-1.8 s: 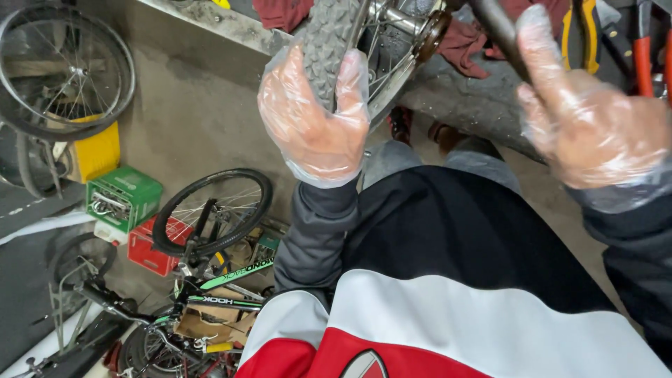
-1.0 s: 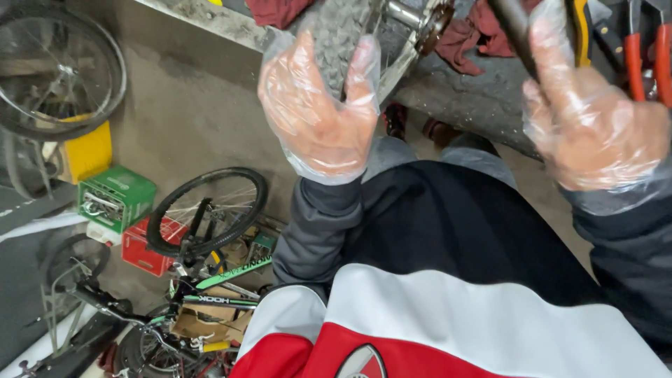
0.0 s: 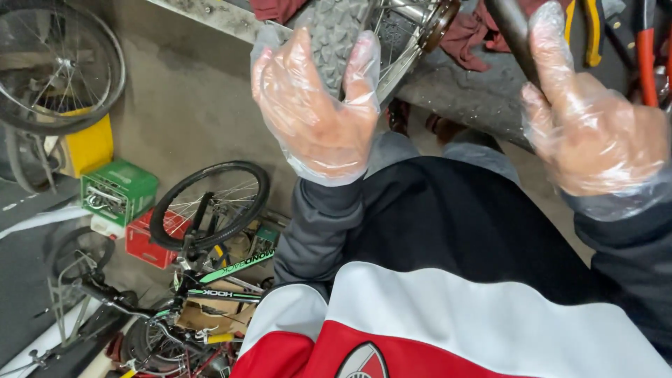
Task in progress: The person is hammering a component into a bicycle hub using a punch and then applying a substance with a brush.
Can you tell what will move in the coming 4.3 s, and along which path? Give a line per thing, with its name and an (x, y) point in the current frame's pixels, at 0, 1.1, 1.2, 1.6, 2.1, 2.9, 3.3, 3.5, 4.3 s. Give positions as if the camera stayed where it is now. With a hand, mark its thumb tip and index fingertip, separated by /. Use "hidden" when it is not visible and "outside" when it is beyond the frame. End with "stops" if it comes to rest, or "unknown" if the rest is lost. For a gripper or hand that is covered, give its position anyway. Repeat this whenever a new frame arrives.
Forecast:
small bicycle wheel with grey tyre and rusty sprocket: (380, 25) (383, 28) (385, 28) (380, 42) (383, 33) (378, 33) (382, 32) (381, 33) (384, 38)
hammer with dark handle: (514, 29) (530, 30) (552, 33) (555, 51) (542, 41) (547, 41) (549, 38) (560, 40) (528, 45)
right hand: (535, 78)/(548, 13) (566, 36)/(568, 82) (554, 77)/(573, 11) (554, 82)/(585, 18) (547, 89)/(580, 23) (546, 78)/(571, 16) (556, 83)/(583, 23) (551, 82)/(584, 10) (542, 86)/(561, 28)

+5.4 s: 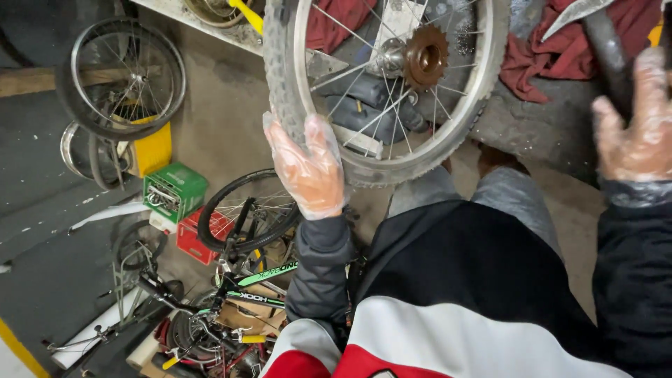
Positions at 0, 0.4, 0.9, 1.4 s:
hammer with dark handle: (607, 53) (605, 51) (605, 51) (594, 38)
left hand: (316, 123)/(271, 120) (315, 130)/(281, 127) (314, 134)/(280, 130) (321, 131)/(287, 123)
right hand: (588, 104)/(636, 54) (412, 94)/(458, 15) (412, 96)/(447, 19) (546, 84)/(606, 55)

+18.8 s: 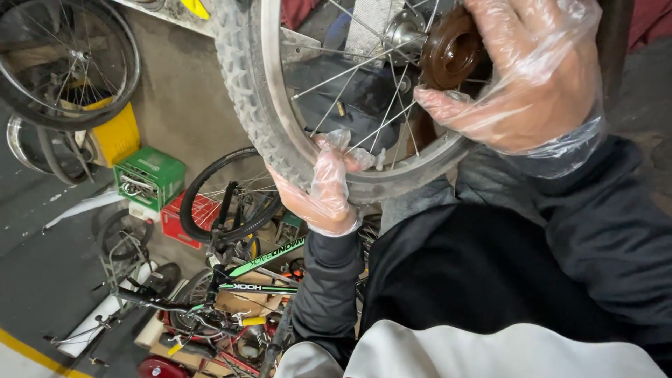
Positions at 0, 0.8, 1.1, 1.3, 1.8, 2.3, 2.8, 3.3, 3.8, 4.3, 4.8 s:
small bicycle wheel with grey tyre and rusty sprocket: (388, 47) (388, 47) (390, 45) (394, 39) (397, 31) (391, 12) (471, 16) outside (526, 33) stops
small brush with yellow handle: (195, 7) (195, 7) (195, 7) (195, 7) (195, 7) (195, 7) (195, 7) (195, 7) (195, 7) (195, 7) outside
left hand: (325, 148)/(272, 128) (326, 152)/(270, 131) (327, 153)/(273, 128) (325, 148)/(273, 123) (334, 163)/(268, 139) (316, 125)/(266, 125) (346, 176)/(287, 165) (399, 118)/(329, 108) (341, 271)/(302, 231) (211, 192)/(192, 180) (171, 138)/(161, 124)

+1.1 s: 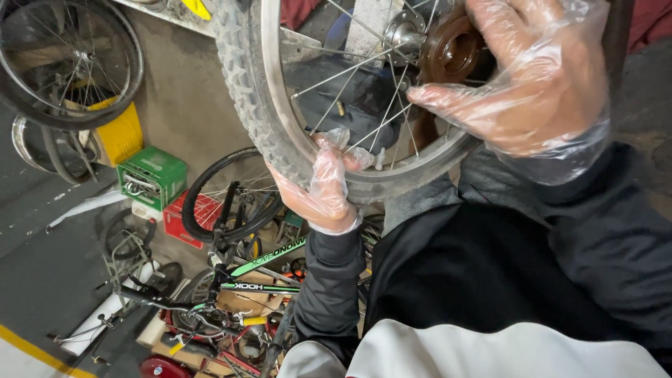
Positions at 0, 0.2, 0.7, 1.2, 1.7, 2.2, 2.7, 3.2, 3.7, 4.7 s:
small bicycle wheel with grey tyre and rusty sprocket: (388, 44) (392, 39) (395, 31) (390, 11) (469, 15) outside (523, 31) stops
small brush with yellow handle: (196, 8) (196, 8) (196, 8) (196, 8) (196, 8) (196, 8) (196, 8) (196, 8) outside outside
left hand: (325, 152)/(272, 127) (323, 147)/(272, 123) (332, 162)/(267, 138) (314, 125)/(265, 124) (344, 174)/(285, 164) (396, 117)/(327, 108) (339, 269)/(300, 230) (211, 191)/(192, 180) (171, 138)/(161, 124) (159, 125)/(158, 110)
right hand: (404, 89)/outside (408, 99)/outside (628, 129)/outside (506, 81)/(496, 79) (559, 88)/(595, 57) (569, 88)/(578, 84) (640, 158)/outside (326, 184)/(321, 138) outside outside

